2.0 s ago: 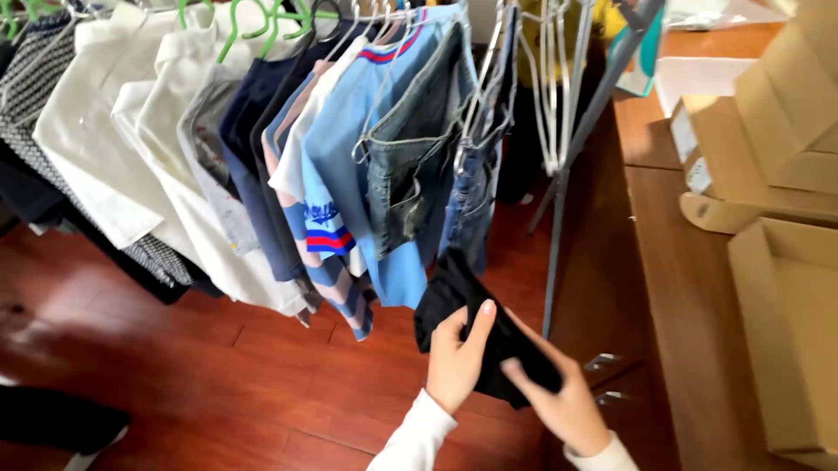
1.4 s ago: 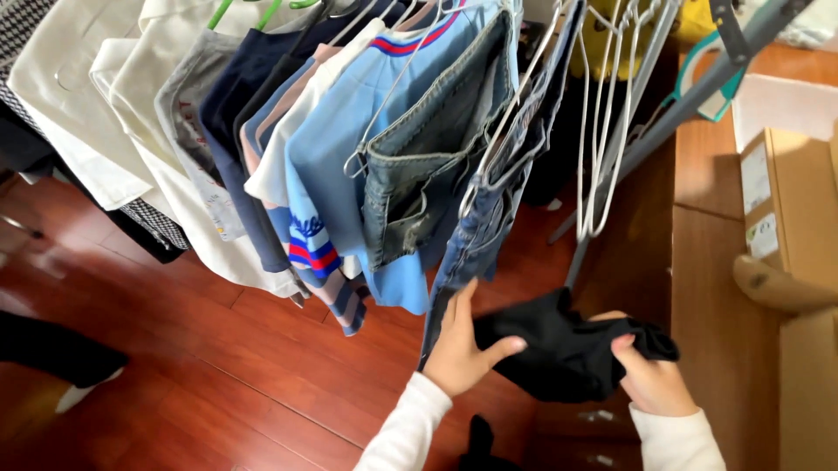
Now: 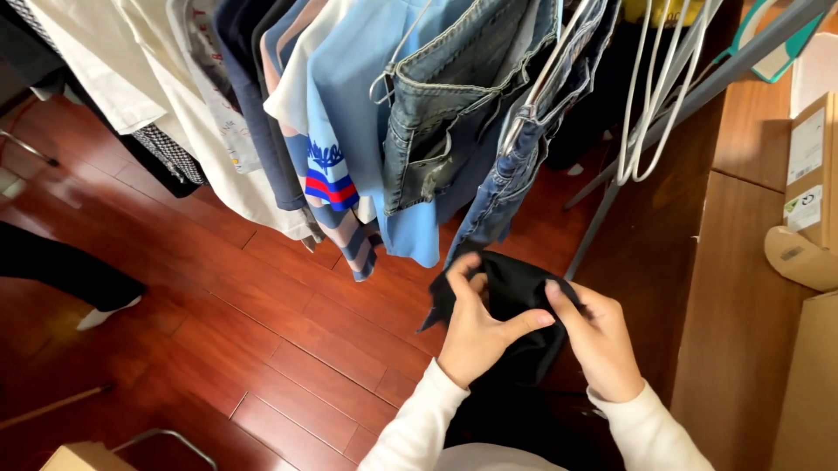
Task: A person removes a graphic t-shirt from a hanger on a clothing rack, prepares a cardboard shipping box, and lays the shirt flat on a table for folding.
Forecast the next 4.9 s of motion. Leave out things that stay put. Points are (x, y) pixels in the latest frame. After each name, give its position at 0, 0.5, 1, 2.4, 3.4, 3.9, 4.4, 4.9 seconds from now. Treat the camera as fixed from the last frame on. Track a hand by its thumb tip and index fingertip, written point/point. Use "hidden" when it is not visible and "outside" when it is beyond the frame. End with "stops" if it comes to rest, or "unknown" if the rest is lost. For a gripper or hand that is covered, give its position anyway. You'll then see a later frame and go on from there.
black garment: (513, 301) (529, 321) (550, 285) (531, 287) (499, 288) (528, 310) (465, 327) (501, 266)
white wire hanger: (639, 92) (639, 92) (639, 92) (735, 82) (613, 312) (687, 303) (538, 249) (533, 222)
left hand: (547, 318)/(488, 261) (519, 297)/(517, 273) (489, 182)/(486, 182) (523, 201)/(555, 168) (565, 269)/(623, 259) (551, 217)/(500, 209) (395, 219)/(373, 221) (377, 211)/(376, 203)
right hand: (549, 285)/(556, 322) (550, 283)/(533, 267) (635, 274)/(628, 260) (723, 149)/(716, 120) (642, 378)/(613, 331) (722, 345)/(613, 316) (629, 349)/(630, 358) (744, 340)/(746, 325)

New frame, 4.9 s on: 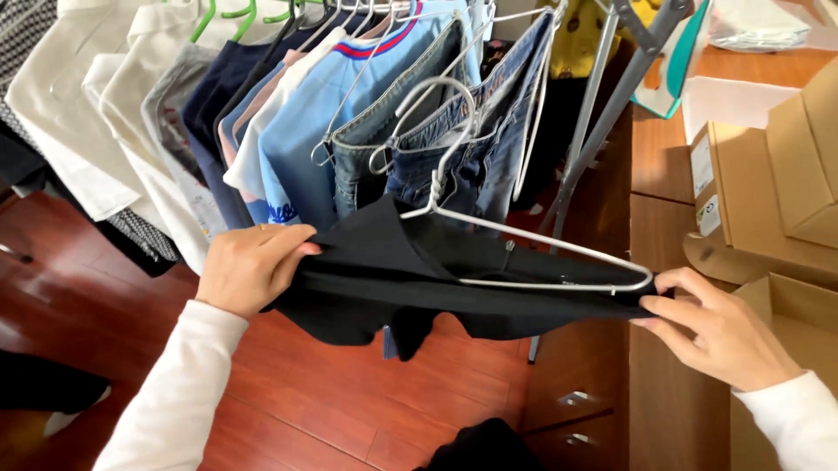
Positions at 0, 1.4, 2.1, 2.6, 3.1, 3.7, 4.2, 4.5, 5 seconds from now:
black garment: (426, 281) (548, 322) (505, 325) (475, 244) (439, 126) (397, 90) (371, 116) (371, 116) hidden
white wire hanger: (452, 242) (650, 295) (514, 283) (490, 220) (454, 66) (425, 17) (422, 16) hidden hidden
dark blue jeans on a hanger: (458, 157) (458, 157) (453, 202) (415, 169) (381, 118) (361, 72) (361, 72) hidden hidden
left hand: (309, 243)/(308, 237) (440, 253)/(444, 247) (479, 87)/(471, 84) (440, 61)/(454, 75) (379, 62)/(397, 67) (350, 92)/(349, 52) (469, 256)/(482, 244) (622, 365)/(643, 349) (778, 377)/(792, 360)
right hand: (645, 321)/(645, 308) (688, 325)/(679, 329) (513, 330)/(512, 326) (480, 258)/(481, 255) (448, 125)/(452, 116) (426, 72)/(440, 63) (534, 342)/(557, 333) outside outside

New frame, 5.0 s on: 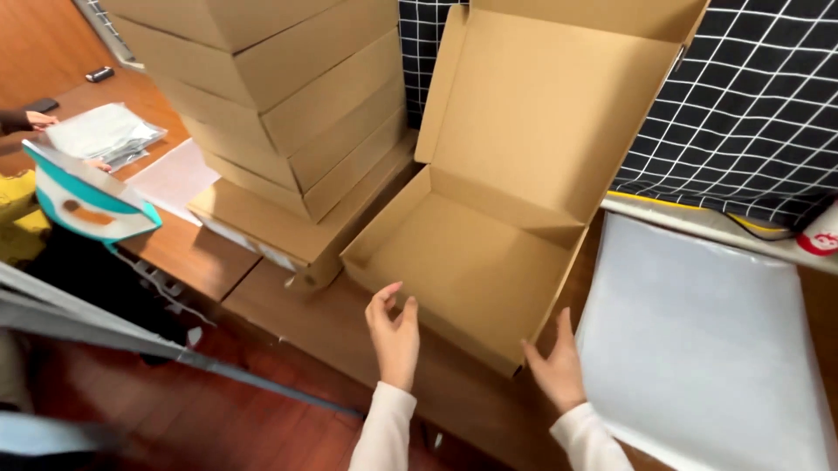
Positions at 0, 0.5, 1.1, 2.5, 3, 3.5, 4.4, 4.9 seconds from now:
cardboard shipping box: (478, 249) (481, 235) (474, 226) (466, 217) (458, 192) (443, 187) (459, 230) (576, 249)
left hand: (409, 302)/(400, 286) (422, 144)/(422, 135) (363, 160)/(396, 173) (307, 210)/(312, 241) (325, 165)/(333, 151) (330, 122)/(362, 123) (350, 253)/(358, 254) (417, 266)/(428, 255)
right hand: (525, 342)/(570, 311) (561, 343)/(578, 308) (579, 319)/(587, 311) (656, 292)/(659, 260) (632, 242)/(630, 226) (632, 210)/(622, 189) (564, 317)/(561, 316) (688, 448)/(699, 437)

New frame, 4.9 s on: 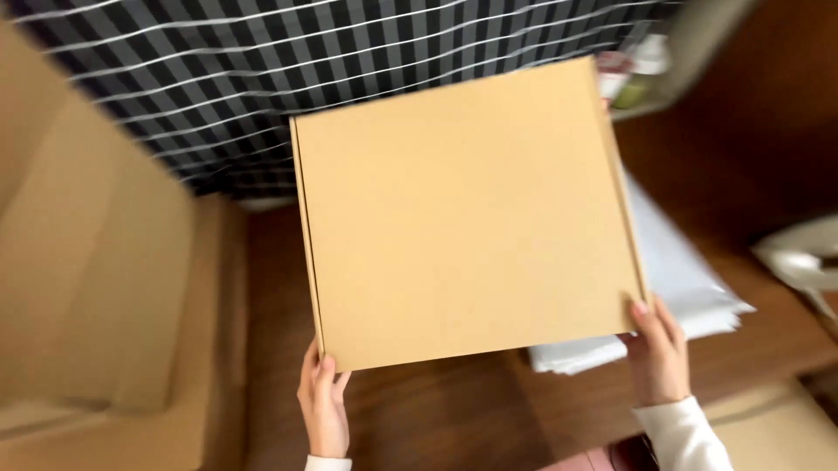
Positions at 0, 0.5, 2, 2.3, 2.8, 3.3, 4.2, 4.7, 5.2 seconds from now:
cardboard shipping box: (465, 222) outside outside outside outside stops
left hand: (328, 356)/(324, 328) (633, 398)/(619, 355) outside outside outside outside outside/(473, 456) (342, 371)/(325, 350) (315, 346)/(304, 330)
right hand: (633, 307)/(629, 292) outside outside outside outside outside (794, 380)/(768, 359) (576, 289)/(572, 306) (573, 241)/(557, 244)

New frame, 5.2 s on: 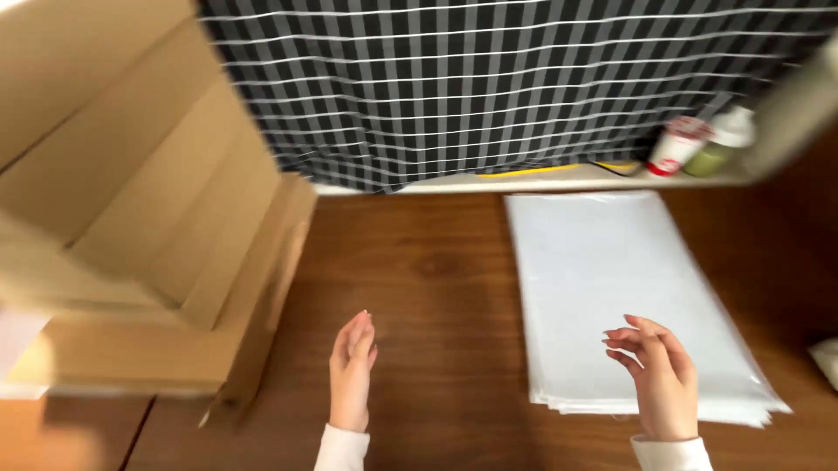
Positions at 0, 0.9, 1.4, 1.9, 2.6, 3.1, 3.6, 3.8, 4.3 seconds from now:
cardboard shipping box: outside outside outside outside outside outside outside outside (429, 446)
left hand: (369, 332)/(365, 316) outside outside outside outside outside outside outside outside
right hand: (643, 327)/(624, 324) outside outside outside outside outside outside outside outside

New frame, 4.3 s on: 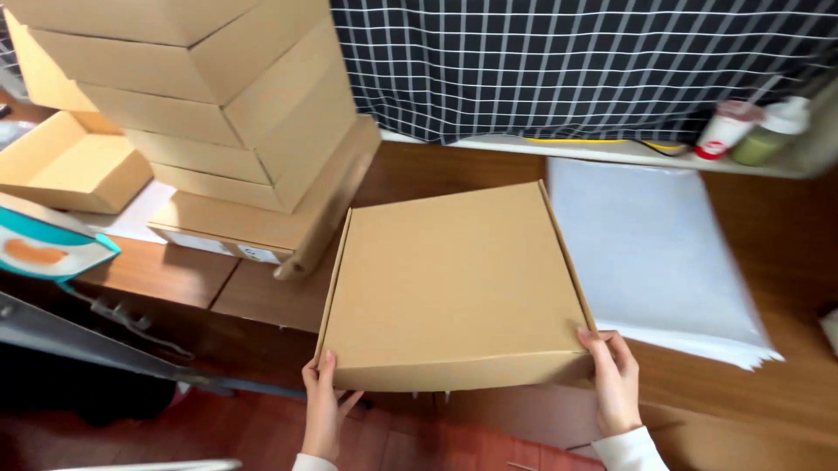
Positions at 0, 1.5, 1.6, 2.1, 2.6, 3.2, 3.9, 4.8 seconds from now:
cardboard shipping box: (452, 288) (450, 195) (451, 182) (459, 201) (443, 182) stops
folded black shirt with clear plastic bag: hidden (453, 235) (453, 235) (453, 235) (447, 223) (510, 256) (585, 271) (630, 204)
left hand: (326, 353)/(328, 357) (337, 89)/(354, 115) (344, 37)/(356, 59) (426, 129)/(430, 125) (467, 188)/(455, 185) (450, 255)/(454, 225) (507, 194)/(515, 200) (558, 192)/(546, 192)
right hand: (583, 332)/(595, 354) (538, 226)/(544, 224) (542, 237)/(548, 233) (540, 233)/(547, 232) (521, 223)/(530, 217) (569, 273)/(538, 276) (710, 300)/(703, 294) (703, 220)/(714, 210)

